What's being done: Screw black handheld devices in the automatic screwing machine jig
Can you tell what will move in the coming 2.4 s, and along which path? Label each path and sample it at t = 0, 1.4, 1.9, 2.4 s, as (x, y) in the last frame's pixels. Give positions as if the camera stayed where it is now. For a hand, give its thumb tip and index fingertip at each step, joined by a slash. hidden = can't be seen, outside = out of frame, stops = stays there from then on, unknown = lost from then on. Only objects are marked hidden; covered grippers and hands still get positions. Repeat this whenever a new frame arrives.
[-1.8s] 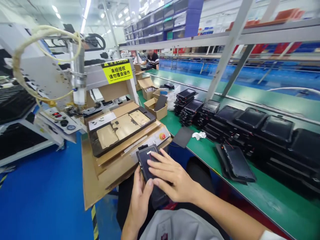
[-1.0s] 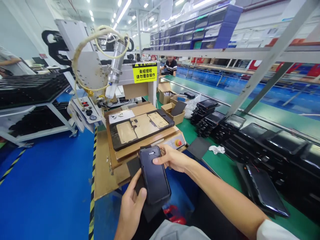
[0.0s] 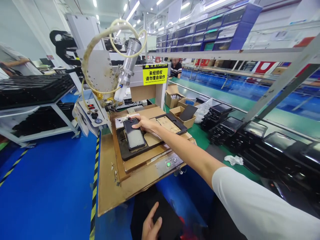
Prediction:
black handheld device: (134, 134) (160, 137) stops
black foam sheet: (160, 215) (169, 217) (169, 218) (169, 212)
left hand: (161, 215)/(160, 204) (169, 215)/(163, 203) (168, 212)/(164, 206) (168, 208)/(167, 202)
right hand: (132, 128)/(128, 119) (181, 183)/(179, 182) (181, 186)/(179, 181) (180, 191)/(178, 183)

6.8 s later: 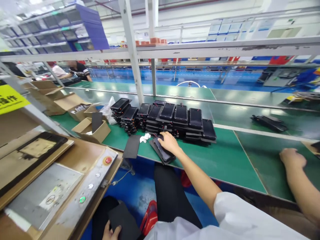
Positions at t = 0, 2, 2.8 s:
black foam sheet: (124, 222) (122, 224) outside
left hand: (117, 221)/(112, 214) (127, 208)/(118, 200) outside
right hand: (158, 139)/(160, 134) (163, 147)/(160, 145) outside

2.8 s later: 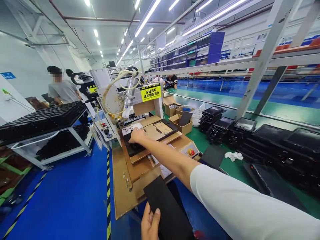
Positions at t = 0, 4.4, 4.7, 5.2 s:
black handheld device: (133, 142) (205, 174) (185, 177) (172, 174)
black foam sheet: (166, 210) (232, 206) (207, 203) (185, 201)
left hand: (159, 206)/(156, 194) (202, 185)/(191, 170) (180, 186)/(170, 173) (170, 185)/(157, 171)
right hand: (130, 142)/(135, 129) (215, 173)/(212, 150) (185, 161)/(181, 151) (168, 160)/(162, 149)

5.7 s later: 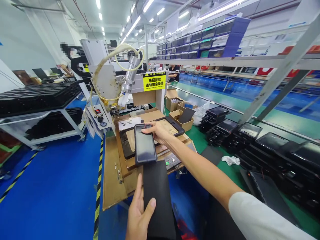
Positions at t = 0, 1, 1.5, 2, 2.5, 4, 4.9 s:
black handheld device: (145, 143) (135, 136) stops
black foam sheet: (158, 199) (164, 207) (165, 206) (164, 207) (163, 206) (166, 211) (171, 218)
left hand: (152, 195)/(141, 176) (160, 210)/(158, 194) (161, 210)/(160, 193) (160, 213)/(159, 196) (160, 212)/(160, 196) (162, 218)/(161, 199) (169, 221)/(165, 200)
right hand: (141, 132)/(140, 126) (131, 131)/(130, 128) (138, 127)/(131, 126) (139, 129)/(130, 128) (135, 126)/(133, 127) (132, 139)/(130, 134) (129, 154)/(133, 145)

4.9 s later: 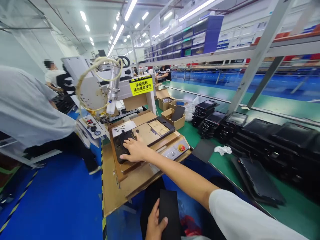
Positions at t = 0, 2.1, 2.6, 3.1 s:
black foam sheet: (169, 214) hidden hidden (174, 198)
right hand: (120, 158)/(124, 150) (221, 197)/(229, 207) (285, 183)/(281, 181) (256, 170)/(258, 167)

